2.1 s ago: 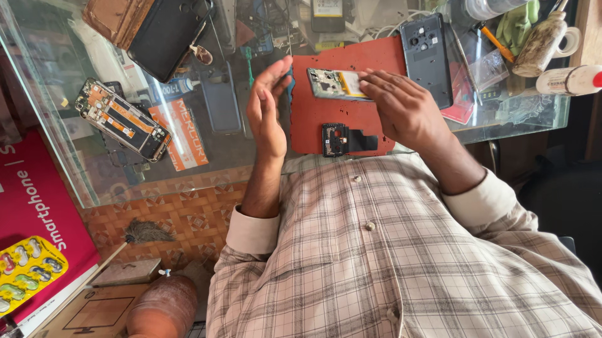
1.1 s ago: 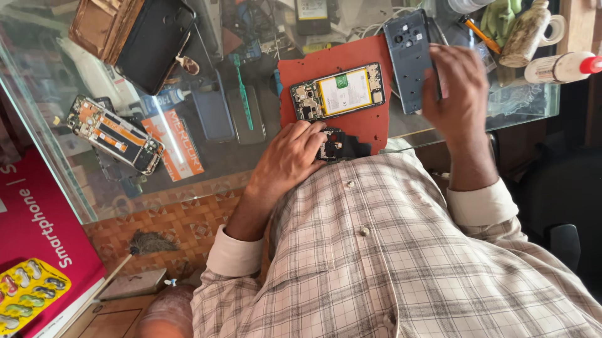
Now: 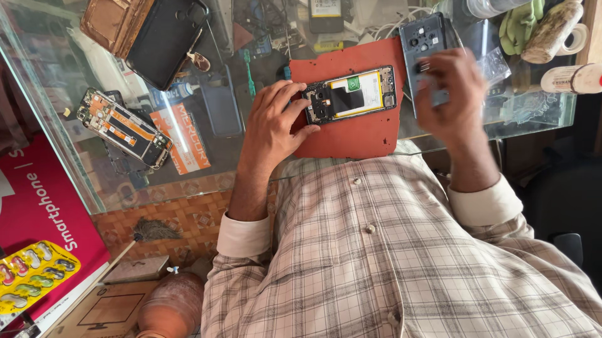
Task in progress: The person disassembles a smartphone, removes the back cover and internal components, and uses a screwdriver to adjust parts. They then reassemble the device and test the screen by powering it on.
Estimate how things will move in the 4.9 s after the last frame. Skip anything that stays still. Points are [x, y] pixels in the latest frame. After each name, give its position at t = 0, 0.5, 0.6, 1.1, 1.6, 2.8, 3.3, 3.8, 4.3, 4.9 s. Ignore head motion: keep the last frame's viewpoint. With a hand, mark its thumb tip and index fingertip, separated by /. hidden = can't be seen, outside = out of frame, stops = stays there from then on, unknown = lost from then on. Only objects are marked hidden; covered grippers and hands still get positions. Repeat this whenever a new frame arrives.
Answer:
orange precision screwdriver: [428, 68] [340, 97] [340, 94] [334, 95] [329, 94] [330, 68] [322, 80] stops
left hand: [317, 131]/[305, 105] [315, 118]/[306, 106] [315, 119]/[307, 104] [316, 121]/[308, 96] [317, 121]/[310, 102] [320, 116]/[313, 103] [321, 115]/[312, 105] [311, 112]/[313, 104] [314, 118]/[315, 106] [314, 120]/[314, 103]
right hand: [432, 79]/[428, 68] [331, 117]/[329, 83] [330, 116]/[328, 83] [330, 121]/[325, 83] [329, 119]/[328, 89] [327, 95]/[325, 72] [329, 120]/[323, 73] [323, 116]/[324, 71] [326, 120]/[326, 73] [330, 122]/[328, 73]

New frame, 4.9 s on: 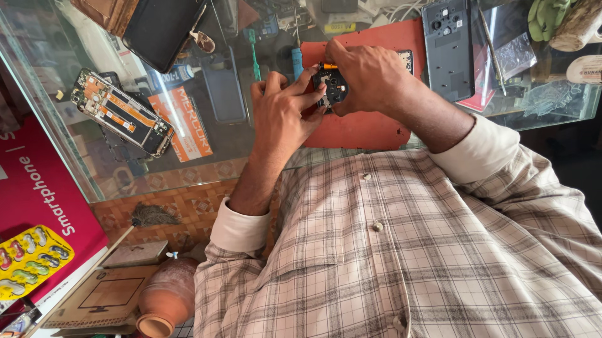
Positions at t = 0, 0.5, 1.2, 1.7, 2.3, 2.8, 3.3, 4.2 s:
orange precision screwdriver: [331, 67] [460, 49] [543, 68] [488, 102] [422, 122] [393, 135] [391, 125] [381, 128]
left hand: [322, 110]/[322, 92] [320, 107]/[320, 89] [432, 67]/[425, 72] [445, 63]/[442, 56] [343, 126]/[322, 117] [351, 132]/[326, 122] [348, 126]/[321, 116] [346, 122]/[321, 116]
right hand: [339, 112]/[338, 60] [448, 59]/[460, 41] [532, 79]/[527, 72] [471, 112]/[521, 83] [402, 128]/[447, 120] [375, 141]/[395, 131] [380, 125]/[417, 120] [371, 131]/[393, 121]

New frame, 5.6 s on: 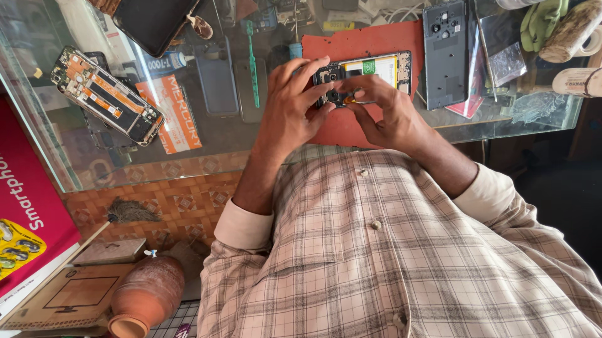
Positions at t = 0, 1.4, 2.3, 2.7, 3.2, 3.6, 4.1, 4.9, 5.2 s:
orange precision screwdriver: [350, 98] [353, 95] [354, 98] [358, 98] [390, 71] [393, 57] [386, 86] [408, 67] [360, 76]
left hand: [331, 107]/[330, 87] [332, 102]/[322, 59] [336, 102]/[324, 59] [337, 102]/[325, 61] [331, 105]/[325, 58] [331, 108]/[327, 69] [329, 107]/[323, 67] [330, 107]/[321, 66] [331, 108]/[318, 60]
right hand: [351, 108]/[360, 92] [346, 107]/[362, 92] [351, 105]/[365, 91] [345, 106]/[364, 92] [372, 86]/[409, 58] [378, 70]/[411, 31] [372, 99]/[381, 91] [393, 80]/[390, 74] [347, 98]/[363, 71]

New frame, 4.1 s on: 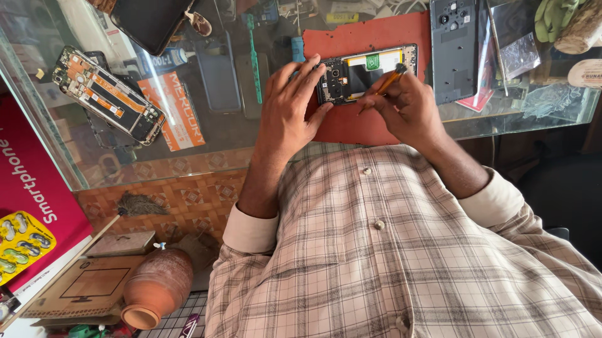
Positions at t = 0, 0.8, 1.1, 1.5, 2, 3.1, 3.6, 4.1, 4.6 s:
opened smartphone with white and yellow battery: [367, 73] [366, 76] [365, 78] [365, 76] [366, 75] [364, 76] [362, 77] [361, 83] [360, 84]
black motherboard cover with graphite flap: [340, 80] [340, 80] [340, 80] [335, 83] [336, 85] [336, 85] [337, 85] [347, 68] [346, 71]
orange precision screwdriver: [387, 84] [409, 65] [360, 75] [355, 73] [352, 84] [354, 74] [350, 66] [367, 51] [373, 46]
right hand: [372, 98]/[382, 89] [394, 78]/[390, 72] [346, 97]/[362, 69] [348, 85]/[360, 78] [345, 91]/[362, 83] [340, 91]/[346, 61] [339, 95]/[344, 59] [349, 65]/[357, 40] [353, 68]/[364, 46]

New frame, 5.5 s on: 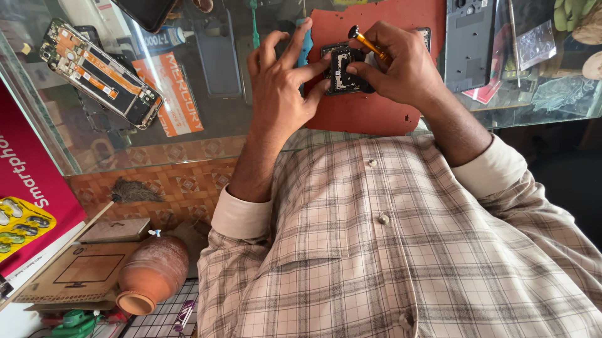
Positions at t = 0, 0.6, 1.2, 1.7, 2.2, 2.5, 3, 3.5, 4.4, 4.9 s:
orange precision screwdriver: [371, 46] [358, 48] [362, 50] [357, 53] [351, 54] [347, 53] [347, 57] [340, 14] [331, 20] [330, 21]
left hand: [325, 84]/[327, 65] [324, 94]/[324, 63] [326, 103]/[325, 63] [328, 105]/[324, 63] [331, 103]/[310, 32] [330, 97]/[324, 68] [328, 95]/[333, 80] [346, 97]/[331, 82] stops
right hand: [350, 70]/[362, 47] [345, 70]/[360, 44] [348, 70]/[362, 46] [345, 71]/[357, 47] [341, 80]/[355, 44] [342, 79]/[353, 45] [339, 83]/[346, 47] [335, 52]/[354, 33] [341, 51]/[348, 33] [338, 53]/[347, 33]

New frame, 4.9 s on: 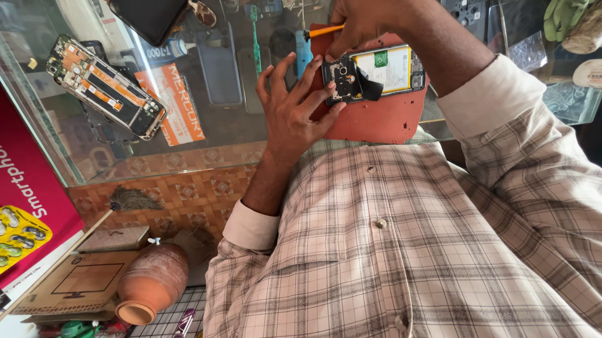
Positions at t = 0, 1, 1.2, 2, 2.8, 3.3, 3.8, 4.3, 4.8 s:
orange precision screwdriver: [325, 31] [362, 74] [356, 75] [352, 70] [342, 54] [332, 51] [327, 50] [322, 40] [313, 33]
left hand: [343, 105]/[328, 93] [338, 104]/[327, 78] [337, 104]/[328, 75] [341, 105]/[331, 81] stops
right hand: [334, 62]/[341, 41] [347, 88]/[369, 73] [348, 89]/[363, 80] [346, 77]/[345, 59] [339, 78]/[346, 54] [333, 67]/[340, 48] [331, 65]/[340, 49] [329, 61]/[335, 33] [328, 68]/[327, 26]

